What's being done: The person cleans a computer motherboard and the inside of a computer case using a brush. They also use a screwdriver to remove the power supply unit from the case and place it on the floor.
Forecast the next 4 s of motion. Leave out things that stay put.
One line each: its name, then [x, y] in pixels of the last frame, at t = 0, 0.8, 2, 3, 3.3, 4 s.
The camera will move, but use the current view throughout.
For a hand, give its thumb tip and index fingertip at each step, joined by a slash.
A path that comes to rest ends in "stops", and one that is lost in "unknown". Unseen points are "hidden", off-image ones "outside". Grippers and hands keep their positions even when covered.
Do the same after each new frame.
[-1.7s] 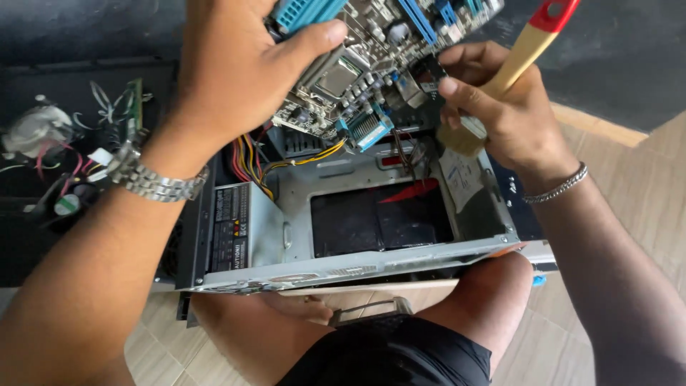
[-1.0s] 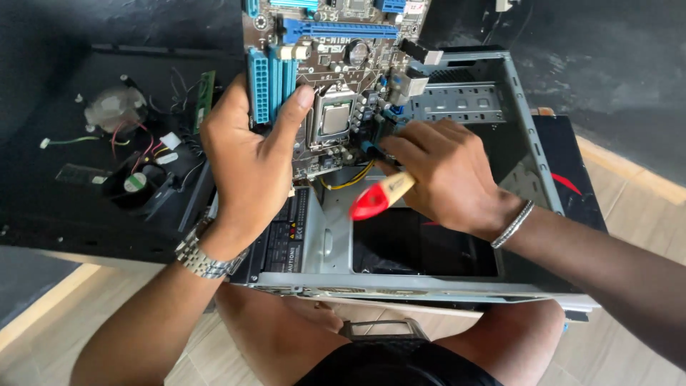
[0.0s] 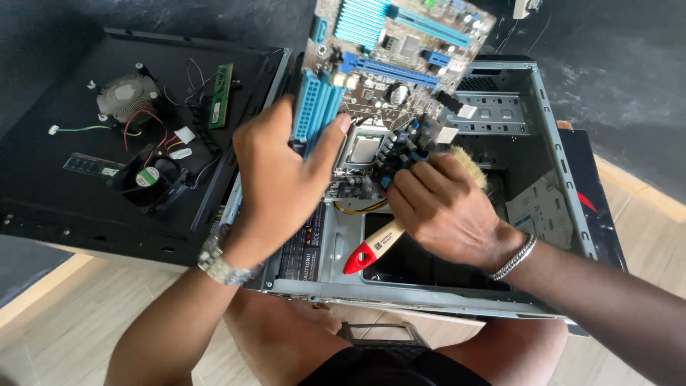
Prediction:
motherboard with blue slots: [386, 96] [363, 74] [390, 82] [331, 71] [339, 75] [426, 108]
paintbrush with red-tipped wooden handle: [402, 225] [393, 207] [382, 216] [399, 256] [412, 240] [460, 199]
yellow and black power cable: [362, 209] [354, 201] [351, 199] [346, 232] hidden hidden
left hand: [346, 116]/[318, 144] [332, 264]/[326, 222] [359, 171]/[344, 133] [316, 140]/[290, 100] [303, 125]/[286, 94] [390, 129]/[342, 162]
right hand: [393, 179]/[411, 202] [374, 170]/[396, 180] [371, 190]/[389, 200] [370, 220]/[388, 224] [401, 229]/[404, 236] [415, 216]/[402, 204]

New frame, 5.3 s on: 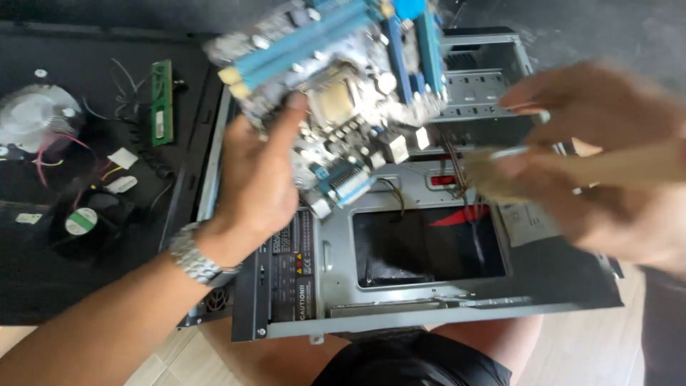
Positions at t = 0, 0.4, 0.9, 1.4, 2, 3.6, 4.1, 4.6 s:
motherboard with blue slots: [338, 91] [328, 86] [590, 126] outside [616, 156] [567, 147] [578, 146] [578, 146]
paintbrush with red-tipped wooden handle: [573, 172] outside outside outside [682, 202] [639, 195] [595, 218] [591, 304]
open computer case: [402, 198] [402, 198] [402, 198] [402, 198] [402, 198] [402, 198] [402, 198] [387, 196]
left hand: [304, 103]/[302, 75] [277, 92]/[264, 161] [609, 69]/[585, 91] outside/[661, 71] [563, 174]/[557, 132] unknown
right hand: [493, 165]/[505, 148] outside outside outside [664, 176]/[669, 187] [608, 173]/[611, 202] [576, 218]/[585, 207] [615, 177]/[588, 167]

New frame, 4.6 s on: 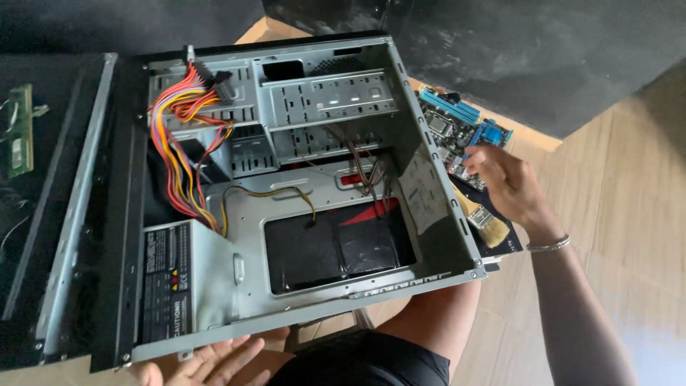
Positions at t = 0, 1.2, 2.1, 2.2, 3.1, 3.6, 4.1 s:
motherboard with blue slots: [461, 131] hidden [472, 163] [471, 161] [265, 114] [79, 72] [23, 109]
open computer case: [284, 198] [326, 179] [307, 198] [303, 201] [276, 200] [253, 219] [258, 211]
left hand: [147, 361]/[229, 342] [172, 346]/[177, 370] [197, 351]/[173, 318] [195, 349]/[174, 320] [173, 382]/[147, 352] outside/[126, 367] [157, 377]/[137, 360]
right hand: [475, 157]/[462, 150] [422, 136]/[412, 120] [499, 163]/[501, 172] [505, 161]/[505, 173] unknown

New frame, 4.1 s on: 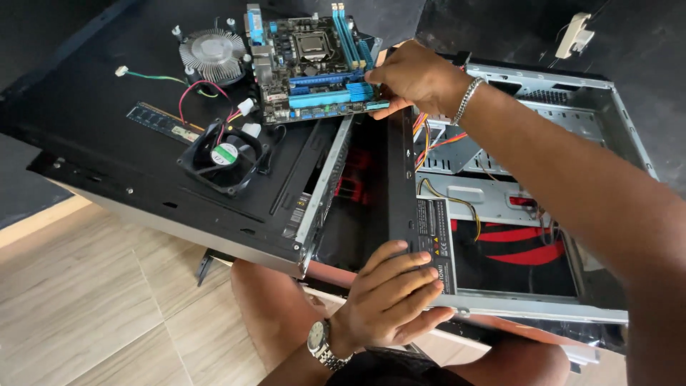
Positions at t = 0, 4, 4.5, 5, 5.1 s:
open computer case: [514, 198] hidden [446, 176] [448, 171] [444, 171]
right hand: [362, 76]/[392, 78] [644, 276]/[636, 281] [645, 295]/[634, 293] [648, 299]/[638, 290] [630, 292]/[630, 290]

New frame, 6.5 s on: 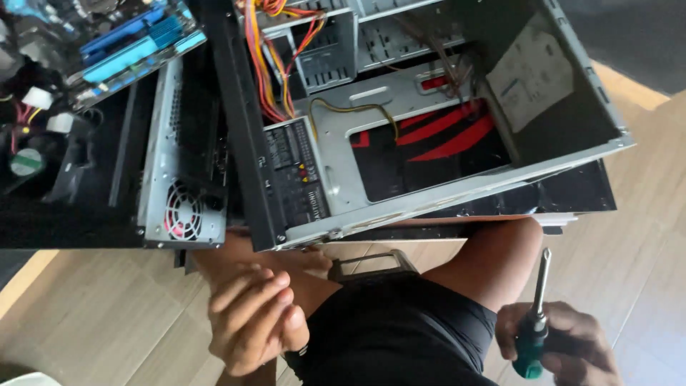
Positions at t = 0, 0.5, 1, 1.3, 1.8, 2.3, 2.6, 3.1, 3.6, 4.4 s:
open computer case: [407, 107] [381, 99] [398, 102] [383, 116] [380, 121] stops
green-handled screwdriver: [535, 320] [658, 196] [673, 149] [660, 152] [658, 154] [495, 306] [358, 325] [334, 321] [302, 327] [314, 329]
left hand: [285, 308]/[282, 287] [241, 188]/[213, 133] [280, 150]/[260, 102] [282, 151]/[267, 106] [279, 158]/[269, 109] [231, 226]/[214, 194] [320, 291]/[336, 258] [314, 270]/[326, 271] [280, 273]/[299, 258] [299, 289]/[308, 292]
right hand: [553, 353]/[518, 326] [640, 172]/[621, 164] [595, 152]/[602, 171] [594, 152]/[602, 177] [592, 156]/[605, 178] [465, 304]/[452, 305] [360, 343]/[343, 323] [332, 356]/[321, 323] [299, 367]/[289, 329] [316, 372]/[323, 322]

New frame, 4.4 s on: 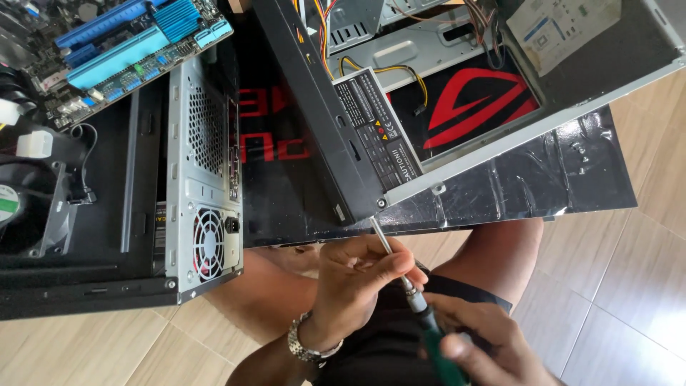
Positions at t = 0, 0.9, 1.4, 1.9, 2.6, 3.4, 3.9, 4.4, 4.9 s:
green-handled screwdriver: [417, 302] [420, 306] [413, 310] [418, 305] [459, 321] [594, 317] [594, 283] [644, 155] [627, 163]
left hand: [409, 259]/[413, 262] [392, 259]/[412, 248] [386, 252]/[407, 245] [368, 237]/[392, 218] [400, 244]/[422, 251] [577, 165]/[565, 171] [547, 195]/[535, 195] [589, 217]/[583, 177] [591, 213]/[585, 172]
right hand: [441, 345]/[419, 294] [441, 365]/[410, 322] [433, 362]/[407, 321] [432, 365]/[423, 339] [460, 357]/[482, 344] [602, 345]/[602, 347] [584, 305]/[577, 308] [621, 170]/[627, 176] [606, 175]/[611, 182]

